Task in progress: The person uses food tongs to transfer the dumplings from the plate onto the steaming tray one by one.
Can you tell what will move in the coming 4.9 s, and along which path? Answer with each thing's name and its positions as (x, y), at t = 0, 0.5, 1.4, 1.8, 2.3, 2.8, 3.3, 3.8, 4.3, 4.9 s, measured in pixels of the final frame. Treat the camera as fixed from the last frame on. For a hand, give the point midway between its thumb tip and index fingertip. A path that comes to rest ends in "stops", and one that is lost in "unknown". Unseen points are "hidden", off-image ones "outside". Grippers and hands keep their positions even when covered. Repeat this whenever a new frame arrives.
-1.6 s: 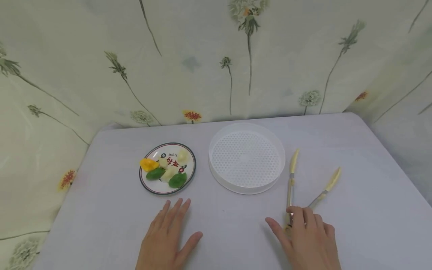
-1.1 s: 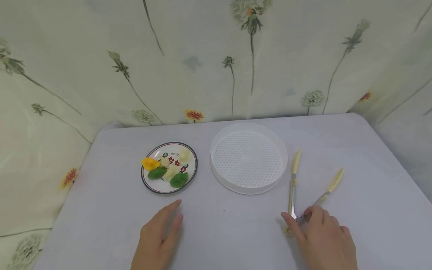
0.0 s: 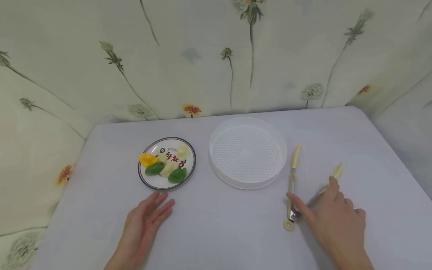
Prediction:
metal food tongs with yellow tips: (307, 187) (308, 187) (314, 187) (316, 186) (322, 186) (323, 175) (292, 173) (264, 180) (227, 187) (209, 187)
right hand: (316, 191) (306, 196) (315, 195) (317, 195) (320, 190) (323, 180) (301, 172) (270, 182) (238, 188) (220, 189)

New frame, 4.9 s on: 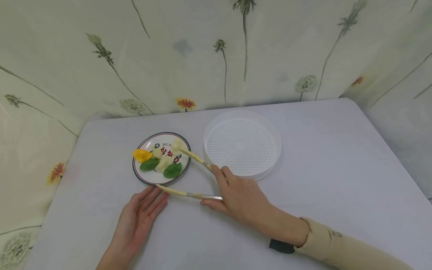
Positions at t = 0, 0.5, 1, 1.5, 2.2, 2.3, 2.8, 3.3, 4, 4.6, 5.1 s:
metal food tongs with yellow tips: (205, 182) (199, 180) (201, 179) (201, 175) (214, 168) (210, 169) (206, 170) (203, 171) (203, 171) (209, 165) (233, 148)
green dumpling: (173, 170) (173, 170) (174, 169) (176, 165) (176, 162) (176, 162) (176, 162) (176, 162) (177, 162) (179, 155) (202, 134)
right hand: (215, 183) (212, 182) (213, 183) (217, 179) (226, 173) (224, 174) (219, 175) (217, 174) (216, 176) (222, 170) (244, 155)

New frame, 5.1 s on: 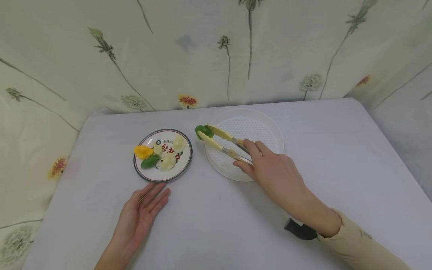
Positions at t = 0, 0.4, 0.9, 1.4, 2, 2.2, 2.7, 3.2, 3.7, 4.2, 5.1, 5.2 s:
metal food tongs with yellow tips: (235, 148) (246, 147) (249, 149) (247, 150) (222, 164) (216, 167) (201, 175) (197, 173) (196, 173) (197, 172) (220, 151) (227, 147)
green dumpling: (204, 132) (218, 132) (223, 136) (224, 142) stops
white dumpling: (168, 161) (168, 161) (168, 161) (168, 161) (168, 161) (168, 161) (168, 161) (168, 161) (168, 161) (167, 162) (186, 137) (193, 132)
right hand: (247, 155) (259, 155) (261, 156) (258, 157) (234, 168) (228, 172) (214, 177) (209, 175) (209, 176) (210, 175) (231, 158) (238, 154)

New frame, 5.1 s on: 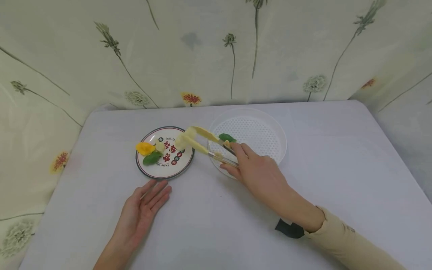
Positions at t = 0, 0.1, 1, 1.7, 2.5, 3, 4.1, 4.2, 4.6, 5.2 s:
metal food tongs with yellow tips: (223, 150) (229, 146) (254, 139) (247, 141) (210, 157) (202, 155) (206, 149) (210, 145) (221, 141) (246, 139)
white dumpling: (189, 134) (196, 130) (226, 126) (232, 130) stops
white dumpling: (180, 142) (180, 142) (180, 142) (180, 142) (180, 142) (180, 142) (183, 138) (187, 135) (195, 130) (220, 128)
right hand: (234, 157) (241, 153) (266, 147) (259, 147) (225, 161) (216, 159) (219, 153) (222, 150) (232, 148) (257, 146)

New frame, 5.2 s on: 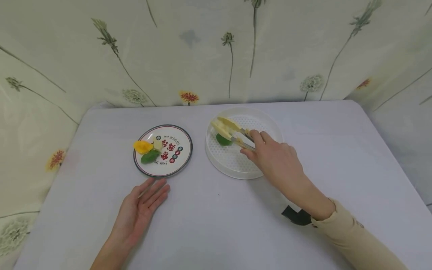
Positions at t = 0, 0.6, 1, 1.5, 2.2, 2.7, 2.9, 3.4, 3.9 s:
metal food tongs with yellow tips: (244, 138) (243, 140) (242, 138) (213, 152) (187, 153) (183, 153) (183, 153) (185, 153) (196, 153)
white dumpling: (219, 126) (215, 143) stops
white dumpling: (158, 145) (158, 145) (158, 145) (158, 145) (158, 145) (158, 145) (158, 144) (159, 145) (167, 141)
right hand: (254, 145) (253, 146) (251, 145) (226, 158) (201, 158) (196, 157) (197, 158) (198, 159) (210, 158)

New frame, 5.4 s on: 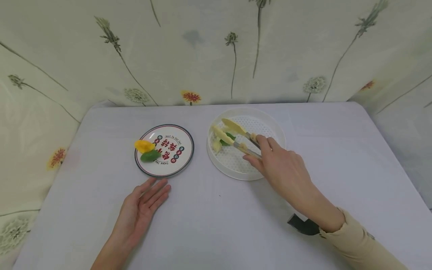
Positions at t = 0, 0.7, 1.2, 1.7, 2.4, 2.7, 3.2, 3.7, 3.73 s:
metal food tongs with yellow tips: (248, 143) (213, 156) (196, 160) (179, 163) (177, 164) (180, 162) (196, 154) (229, 143) (230, 143)
green dumpling: (151, 156) (151, 156) (151, 156) (151, 156) (152, 156) (154, 154) (168, 141) (198, 126) (199, 126)
right hand: (259, 150) (227, 163) (210, 166) (192, 166) (191, 168) (194, 166) (212, 159) (241, 150) (242, 151)

